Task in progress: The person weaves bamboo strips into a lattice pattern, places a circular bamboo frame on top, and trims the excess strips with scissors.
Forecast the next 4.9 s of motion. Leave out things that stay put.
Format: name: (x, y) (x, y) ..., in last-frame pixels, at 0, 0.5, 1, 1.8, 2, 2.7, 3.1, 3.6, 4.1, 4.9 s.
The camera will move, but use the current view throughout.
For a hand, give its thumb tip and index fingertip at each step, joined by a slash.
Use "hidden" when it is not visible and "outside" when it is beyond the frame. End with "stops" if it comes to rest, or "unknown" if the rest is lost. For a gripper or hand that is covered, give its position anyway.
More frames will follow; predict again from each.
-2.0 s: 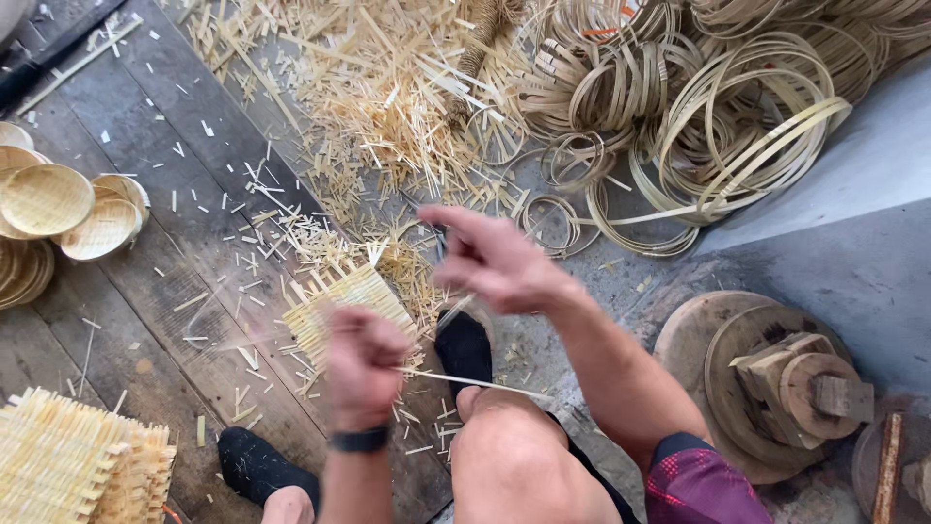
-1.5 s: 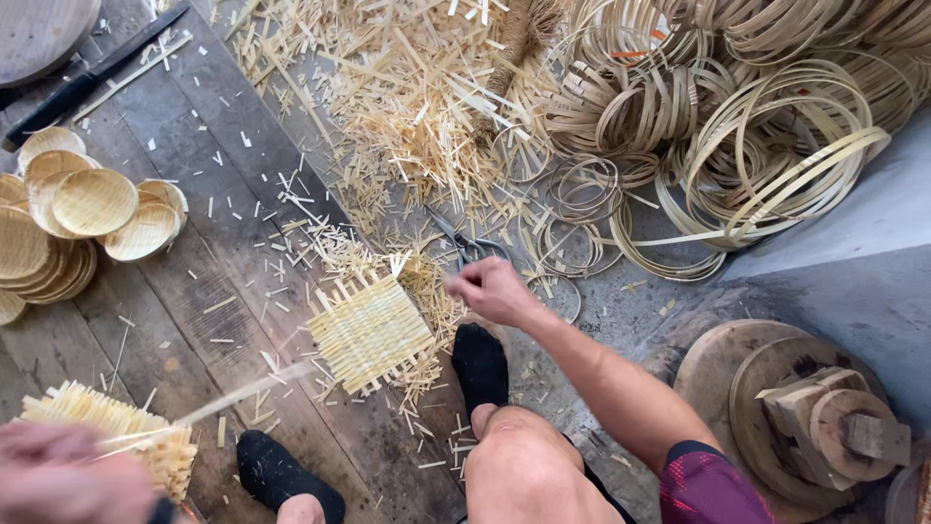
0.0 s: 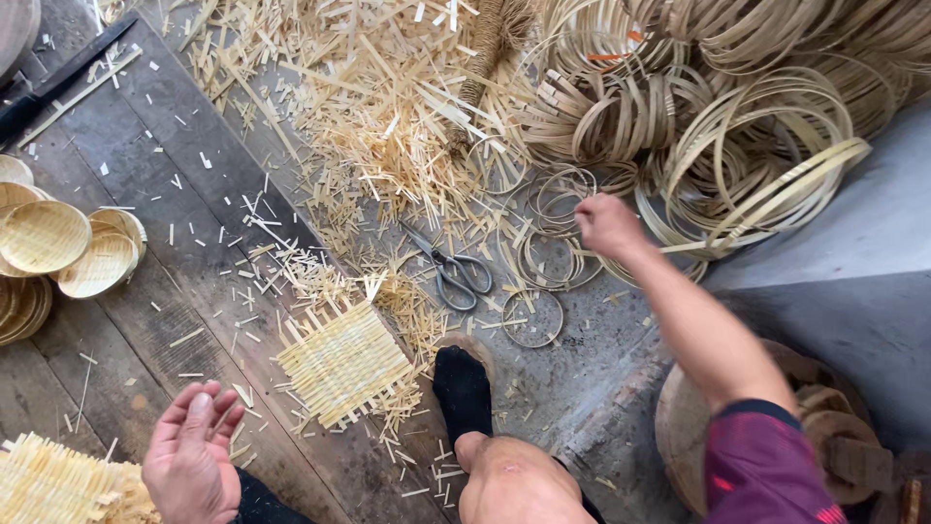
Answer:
small bamboo ring: (566, 201) (535, 311) (468, 350) (371, 451) (371, 442) (340, 407) (325, 421) (319, 425) (331, 420) (346, 383)
left hand: (198, 404)/(197, 391) (244, 386)/(245, 375) (409, 334)/(425, 320) (275, 364)/(330, 414) (267, 371)/(321, 414) (279, 383)/(300, 392) (264, 396)/(292, 404) (281, 399)/(305, 404) (296, 390)/(294, 418) (321, 398)/(312, 392)
right hand: (580, 220)/(578, 216) (519, 295)/(518, 293) (497, 322)/(485, 327) (352, 408)/(318, 409) (342, 405)/(317, 406) (339, 358)/(348, 373) (334, 348)/(359, 369) (335, 351)/(365, 366) (313, 375)/(348, 381) (371, 357)/(378, 346)

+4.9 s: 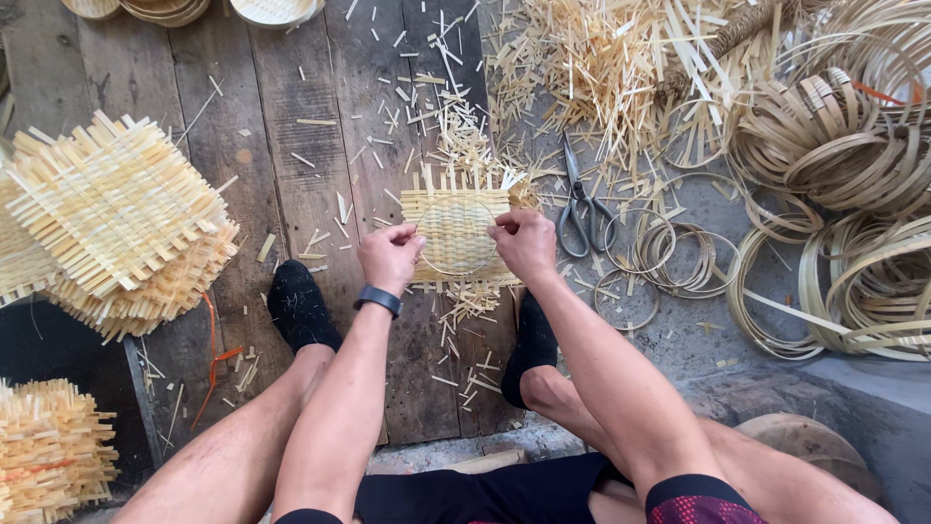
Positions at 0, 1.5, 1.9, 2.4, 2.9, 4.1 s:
metal scissors: (579, 201) (579, 201) (579, 201) (579, 201) (579, 201) (566, 218)
left hand: (424, 237)/(417, 228) (417, 219)/(417, 228) (427, 228)/(416, 233) (465, 209)/(463, 202) (458, 193)/(454, 198) (459, 258)/(459, 225)
right hand: (492, 227)/(501, 222) (491, 235)/(497, 228) (487, 240)/(493, 233) (455, 278)/(453, 292) (487, 211)/(494, 225) (574, 257)/(595, 230)

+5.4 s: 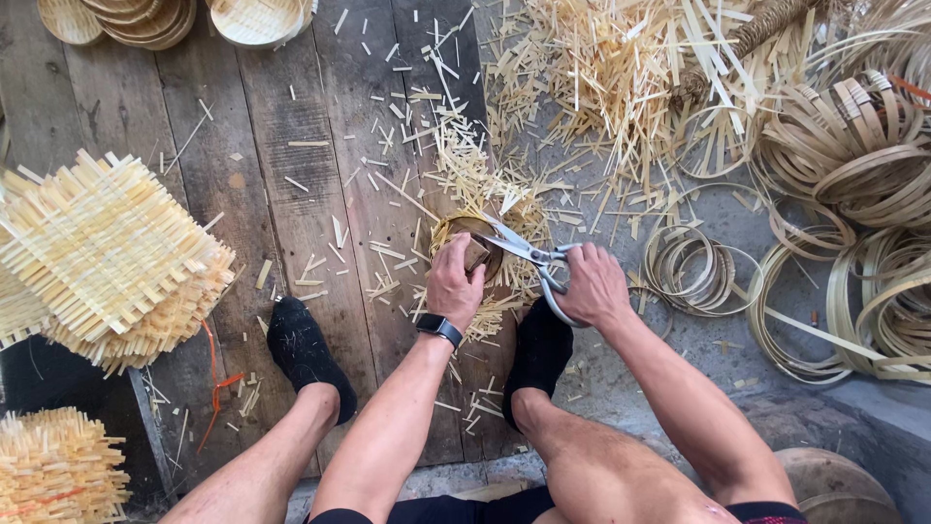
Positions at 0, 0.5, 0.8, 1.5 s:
left hand: (481, 266)/(465, 234) (478, 277)/(479, 244) stops
right hand: (543, 282)/(574, 260) (563, 264)/(582, 251) (565, 267)/(591, 249) (572, 261)/(582, 248)

